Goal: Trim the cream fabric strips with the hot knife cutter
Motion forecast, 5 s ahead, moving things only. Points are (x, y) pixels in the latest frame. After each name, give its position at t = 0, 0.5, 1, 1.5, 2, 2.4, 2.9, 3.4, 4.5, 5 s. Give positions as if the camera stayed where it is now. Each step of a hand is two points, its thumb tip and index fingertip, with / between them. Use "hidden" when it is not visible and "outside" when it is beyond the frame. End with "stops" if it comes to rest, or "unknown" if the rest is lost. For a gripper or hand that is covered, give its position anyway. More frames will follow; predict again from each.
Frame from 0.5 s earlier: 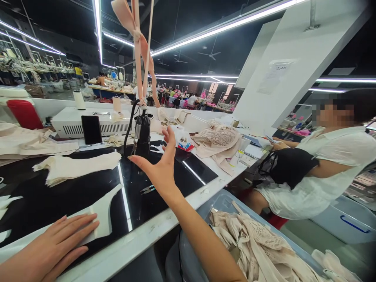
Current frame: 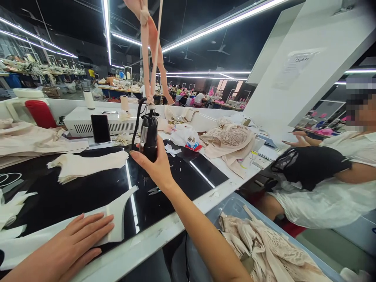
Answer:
black hot knife cutter: (149, 139) (142, 150) (151, 172) (147, 173) (142, 172) (143, 171) (143, 170) (140, 172) stops
cream fabric piece with seam strip: hidden hidden (97, 227) (96, 220) (95, 219) (96, 217) (97, 217) (95, 217) stops
right hand: (129, 151)/(142, 139) (118, 164)/(136, 153) (126, 187)/(142, 164) (125, 187)/(138, 168) (119, 187)/(136, 166) (118, 188)/(137, 168) (118, 188)/(136, 169) (118, 188)/(136, 169) (117, 184)/(137, 165) (116, 187)/(136, 168)

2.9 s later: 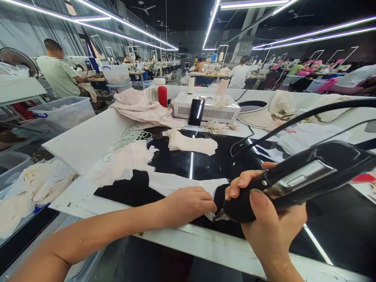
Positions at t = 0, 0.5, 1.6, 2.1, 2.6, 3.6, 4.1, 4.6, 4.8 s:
black hot knife cutter: (297, 180) (293, 181) (292, 178) (294, 181) (293, 182) (292, 180) (294, 179) (284, 180) (286, 188)
left hand: (209, 210)/(211, 215) (205, 214)/(209, 219) (205, 216)/(209, 221) (204, 215)/(208, 221) (206, 217)/(209, 218) (205, 216)/(208, 220) (206, 216)/(208, 220) (205, 216)/(209, 219) (203, 223)/(205, 224)
right hand: (246, 182)/(261, 168) (247, 183)/(264, 168) (247, 178)/(266, 164) (246, 181)/(264, 167) (244, 182)/(263, 167) (245, 182)/(265, 167) (244, 179)/(265, 166) (239, 181)/(258, 168) (242, 183)/(261, 168)

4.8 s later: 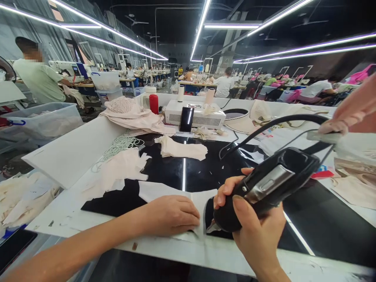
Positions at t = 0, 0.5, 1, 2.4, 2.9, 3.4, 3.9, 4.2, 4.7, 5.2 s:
black hot knife cutter: (266, 189) (282, 170) (277, 169) (282, 174) (281, 175) (291, 173) (273, 168) (287, 170) (282, 170) (281, 175)
cream fabric piece with seam strip: (177, 193) (161, 194) stops
left hand: (198, 229)/(199, 230) (206, 223)/(208, 224) (211, 217)/(217, 212) (209, 216)/(218, 212) (207, 213)/(211, 213) (203, 211)/(205, 214) (203, 211)/(206, 215) (200, 208)/(205, 215) (201, 210)/(205, 215) (202, 211)/(205, 215)
right hand: (230, 186)/(245, 172) (249, 167)/(261, 162) (244, 169)/(260, 166) (253, 170)/(265, 165) (246, 173)/(262, 167) (254, 172)/(271, 163) (237, 168)/(253, 161) (246, 169)/(265, 160) (246, 170)/(266, 161) (240, 175)/(257, 167)

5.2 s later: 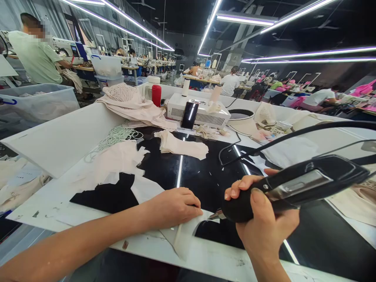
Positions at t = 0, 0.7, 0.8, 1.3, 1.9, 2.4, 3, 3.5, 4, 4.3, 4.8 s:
black hot knife cutter: (293, 186) (301, 190) (305, 193) (314, 207) (317, 216) (310, 212) (277, 186) (270, 179) (260, 178) (260, 178) (252, 172)
cream fabric piece with seam strip: (154, 192) (154, 191) (156, 192) (162, 196) (163, 196) (163, 199) (165, 199) (164, 199) (164, 196) stops
left hand: (198, 212)/(199, 216) (193, 208)/(202, 209) (186, 206)/(201, 205) (174, 216)/(188, 219) (188, 228)/(189, 221) (198, 265)/(202, 222) (198, 270)/(201, 224) (201, 271)/(203, 225) (197, 262)/(200, 222) (193, 259)/(196, 222) (196, 260)/(196, 222)
right hand: (246, 182)/(264, 173) (254, 184)/(274, 175) (256, 187)/(277, 177) (258, 197)/(282, 188) (250, 202)/(280, 197) (252, 199)/(278, 191) (237, 181)/(256, 173) (231, 174)/(249, 166) (224, 173)/(243, 166) (223, 174)/(242, 166) (218, 169)/(236, 162)

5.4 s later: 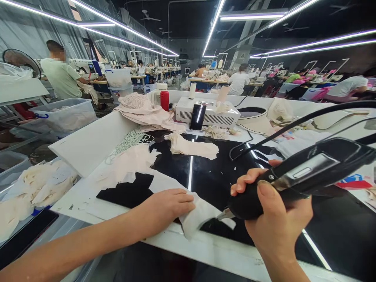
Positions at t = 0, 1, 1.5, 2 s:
black hot knife cutter: (298, 177) (315, 198) (313, 195) (311, 192)
left hand: (183, 207)/(192, 211) (192, 214)/(187, 222) (211, 229)/(211, 234) (209, 227)/(209, 226)
right hand: (251, 175)/(272, 163) (263, 195)/(278, 181) (261, 191)/(276, 178) (260, 189)/(277, 177)

